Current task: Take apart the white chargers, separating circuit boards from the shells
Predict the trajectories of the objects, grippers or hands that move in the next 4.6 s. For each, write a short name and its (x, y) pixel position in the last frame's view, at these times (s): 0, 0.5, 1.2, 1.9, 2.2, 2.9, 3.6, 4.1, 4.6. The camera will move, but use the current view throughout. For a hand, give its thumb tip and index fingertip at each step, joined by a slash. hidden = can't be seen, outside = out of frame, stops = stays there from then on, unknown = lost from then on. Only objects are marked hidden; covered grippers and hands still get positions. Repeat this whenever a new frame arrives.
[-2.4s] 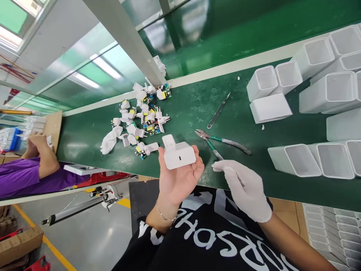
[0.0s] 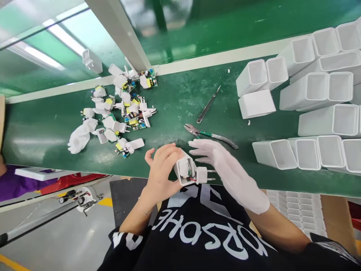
white charger with dangling plug: (186, 170) (192, 174) (196, 179) (198, 179) (194, 174) (190, 175) (197, 185) (190, 181) (191, 184)
left hand: (188, 169)/(186, 156) (197, 178)/(195, 160) (202, 185)/(202, 164) (204, 184)/(204, 166) (196, 173)/(195, 160) (189, 175)/(198, 169) (207, 189)/(206, 176) (207, 211)/(196, 167) unknown
right hand: (209, 154)/(194, 144) (187, 165)/(181, 161) (193, 179)/(182, 155) (212, 159)/(195, 151) (217, 166)/(218, 182) (212, 176)/(219, 187) (205, 192)/(225, 197) (206, 167)/(216, 175) (205, 214)/(188, 181)

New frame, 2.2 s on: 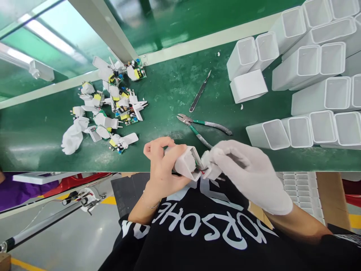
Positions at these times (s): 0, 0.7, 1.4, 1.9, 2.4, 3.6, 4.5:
white charger with dangling plug: (189, 163) (186, 165) (195, 176) (187, 174) (187, 178) (162, 157) (167, 92)
left hand: (191, 162)/(187, 148) (184, 165)/(190, 157) (201, 176)/(198, 162) (200, 197)/(189, 155) unknown
right hand: (209, 152)/(211, 167) (206, 164)/(213, 172) (199, 179)/(219, 181) (197, 153)/(209, 161) (196, 197)/(181, 169) (172, 166)/(158, 139) (155, 73)/(164, 83)

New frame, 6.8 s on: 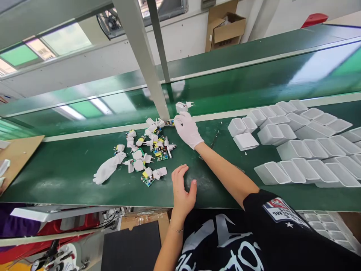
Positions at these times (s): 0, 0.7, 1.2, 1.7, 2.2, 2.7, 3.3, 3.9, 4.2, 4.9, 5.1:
circuit board with white plug: (171, 123) (213, 138) (213, 138) (213, 138) (213, 138) (213, 138) (213, 138) (213, 138) (204, 139) (185, 175) (184, 177)
left hand: (190, 179)/(188, 167) (189, 178)/(192, 171) (227, 162)/(218, 166) (257, 192)/(252, 195) (255, 180)/(238, 182) unknown
right hand: (175, 122)/(173, 121) (188, 121)/(187, 129) (196, 131)/(193, 111) (237, 131)/(237, 111) (251, 122)/(255, 108) (251, 129)/(277, 109) (312, 136)/(271, 116) (216, 149)/(204, 135) (208, 145)/(203, 137) (193, 183)/(184, 160) (189, 182)/(179, 172)

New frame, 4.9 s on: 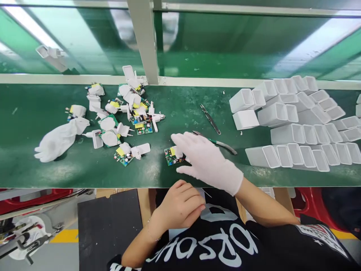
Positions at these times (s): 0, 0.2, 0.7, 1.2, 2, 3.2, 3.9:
circuit board with white plug: (173, 155) (171, 157) (263, 174) (358, 196) (298, 192) (276, 187) (273, 187)
white charger shell: (292, 114) (292, 114) (292, 114) (292, 114) (271, 183) (274, 181) (271, 182)
left hand: (202, 204)/(202, 209) (194, 201)/(198, 208) (207, 147)/(210, 148) (270, 120)/(291, 94) (245, 192)/(325, 159) (258, 191)/(339, 167) (249, 190)/(334, 167)
right hand: (181, 164)/(174, 138) (177, 163)/(165, 151) (278, 186)/(248, 164) outside/(350, 184) (323, 205)/(314, 207) (301, 215)/(284, 203) (295, 217)/(282, 203)

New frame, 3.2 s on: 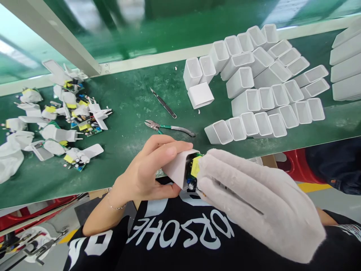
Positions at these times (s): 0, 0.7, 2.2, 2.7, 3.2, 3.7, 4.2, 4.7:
circuit board with white plug: (195, 171) (194, 172) (190, 175) (180, 184) (120, 169) (130, 166) (137, 164) (141, 186)
white charger shell: (180, 168) (180, 170) (179, 176) (174, 184) (137, 171) (117, 151) (135, 163) (136, 183)
left hand: (185, 177)/(187, 151) (181, 177)/(187, 151) (185, 185)/(185, 160) (178, 197)/(160, 191) (116, 183)/(97, 142) (95, 148)/(120, 126) (146, 172)/(108, 153) (149, 184)/(105, 190)
right hand: (214, 196)/(195, 188) (213, 197)/(193, 188) (203, 202)/(187, 185) (173, 208)/(161, 150) (184, 155)/(171, 135) (179, 153)/(166, 143) (157, 185)/(151, 158) (148, 188)/(142, 160)

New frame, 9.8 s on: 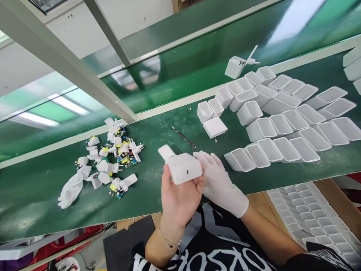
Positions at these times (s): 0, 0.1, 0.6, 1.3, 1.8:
white charger shell: (185, 168) (164, 174) (155, 177) (165, 156) (166, 157)
metal tweezers: (184, 137) (184, 137) (186, 145) (192, 163) (190, 174)
left hand: (167, 160)/(183, 158) (151, 170)/(160, 164) (143, 171)/(154, 168) (153, 154)/(162, 152) (153, 154)/(168, 149)

